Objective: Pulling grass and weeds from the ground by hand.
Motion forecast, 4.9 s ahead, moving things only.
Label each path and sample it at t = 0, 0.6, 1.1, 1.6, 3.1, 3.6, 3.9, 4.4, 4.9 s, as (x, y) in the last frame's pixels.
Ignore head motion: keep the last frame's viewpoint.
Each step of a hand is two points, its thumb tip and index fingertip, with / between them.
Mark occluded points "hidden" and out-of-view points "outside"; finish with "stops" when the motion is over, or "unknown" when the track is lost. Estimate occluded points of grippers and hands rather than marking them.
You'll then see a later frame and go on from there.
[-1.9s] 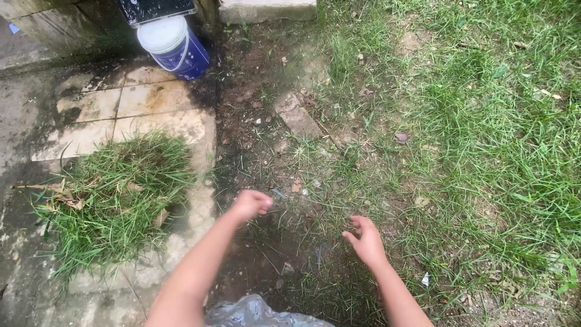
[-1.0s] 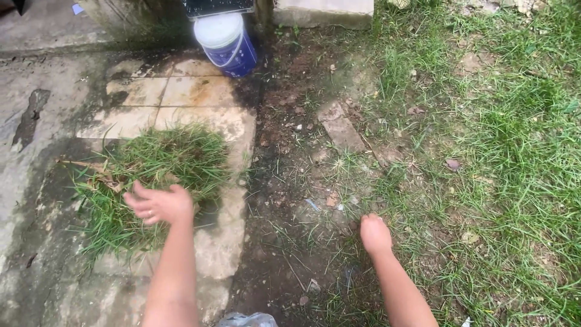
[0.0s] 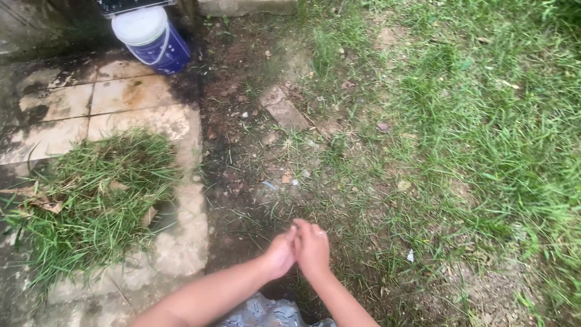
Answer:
left hand: (293, 227)/(308, 231) (164, 195)/(170, 191) (119, 201)/(70, 212) (255, 207)/(227, 178) (202, 202)/(206, 201) (116, 210)/(63, 221) (165, 193)/(120, 187) (241, 209)/(214, 191) (255, 212)/(235, 195)
right hand: (298, 235)/(300, 221) (372, 254)/(377, 246) (403, 250)/(403, 252) (405, 249)/(404, 250) (360, 255)/(371, 238) (404, 259)/(410, 248) (403, 259)/(404, 253) (412, 267)/(410, 259) (411, 259)/(416, 256)

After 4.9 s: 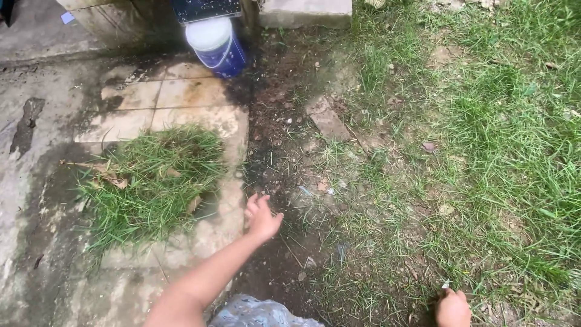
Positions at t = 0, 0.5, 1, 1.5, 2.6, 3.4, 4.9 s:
left hand: (281, 216)/(265, 196) (282, 218)/(267, 198) (287, 220)/(274, 199) (311, 226)/(304, 212) (194, 158)/(199, 158) (319, 204)/(339, 185) (333, 258)/(335, 242)
right hand: (439, 291)/(444, 289) (438, 300)/(438, 301) (426, 302)/(434, 297) (417, 253)/(419, 252) (389, 253)/(389, 241) (401, 284)/(402, 285) (418, 284)/(418, 285)

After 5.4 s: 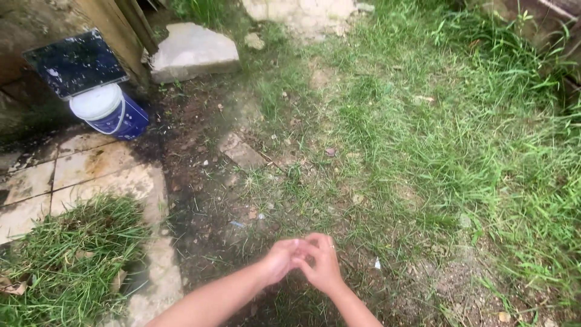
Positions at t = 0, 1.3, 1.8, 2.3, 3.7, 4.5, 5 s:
small weed sprig: hidden (394, 244) (397, 233) (306, 234) hidden hidden hidden
left hand: (297, 239)/(309, 249) (85, 263)/(49, 285) (241, 220)/(218, 205) (298, 223)/(305, 212) (177, 217)/(132, 226) (313, 222)/(286, 213) (314, 223)/(292, 213)
right hand: (299, 257)/(299, 246) (394, 249)/(394, 249) (395, 231)/(396, 231) (302, 241)/(299, 232) (459, 280)/(462, 278) (438, 209)/(443, 204) (439, 231)/(438, 230)

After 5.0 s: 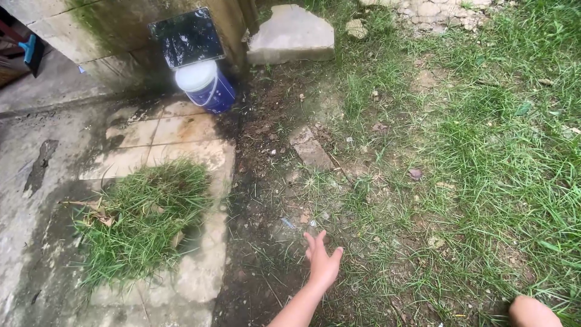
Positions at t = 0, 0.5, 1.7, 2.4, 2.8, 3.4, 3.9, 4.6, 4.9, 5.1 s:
left hand: (341, 249)/(322, 230) (344, 250)/(333, 238) (287, 229)/(290, 233) (233, 213)/(196, 212) (333, 228)/(309, 208) (352, 260)/(335, 243) (385, 256)/(407, 264) (193, 200)/(192, 193) (189, 229)/(178, 204) (247, 213)/(237, 215)
right hand: (519, 311)/(518, 308) (513, 316)/(512, 316) (404, 275)/(409, 250) (473, 278)/(494, 264) (471, 271)/(483, 283) (468, 273)/(465, 273) (387, 277)/(388, 266) (470, 323)/(504, 326) (480, 324)/outside outside

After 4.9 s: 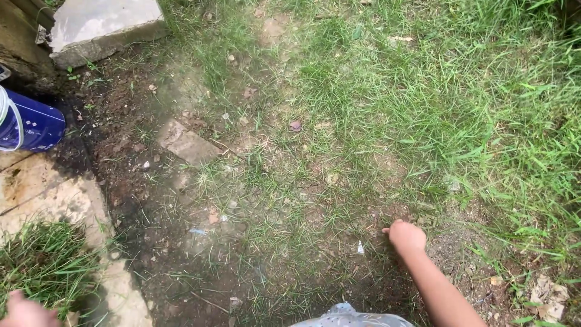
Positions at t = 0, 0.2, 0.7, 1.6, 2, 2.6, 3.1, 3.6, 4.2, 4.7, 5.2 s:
small bunch of grass and weeds: (390, 228) (390, 231) (343, 214) (204, 233) (193, 239) (228, 241) (248, 234) (307, 217) hidden hidden hidden
left hand: (71, 307)/(36, 289) (139, 249)/(130, 257) (311, 233)/(318, 233) (200, 230)/(205, 238) (191, 239)/(196, 244) (225, 239)/(232, 247) (256, 234)/(260, 244) (302, 212)/(314, 215) outside/(15, 309) (72, 281)/(76, 291) (185, 229)/(186, 230)
right hand: (383, 227)/(399, 231) (389, 228)/(395, 235) (350, 212)/(345, 214) (408, 214)/(420, 219) (411, 228)/(417, 235) (404, 223)/(422, 236) (407, 206)/(404, 216) (320, 248)/(311, 231) (453, 265)/(458, 263) unknown

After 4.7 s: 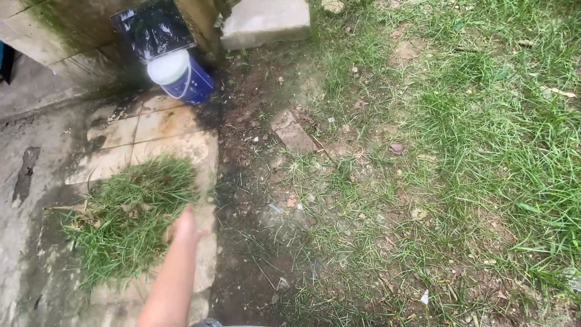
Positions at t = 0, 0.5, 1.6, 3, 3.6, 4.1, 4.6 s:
left hand: (188, 205)/(186, 214) (274, 202)/(273, 204) (254, 206)/(260, 206) (326, 209)/(317, 201) (338, 192)/(349, 195) (288, 186)/(290, 188) (275, 183)/(263, 179)

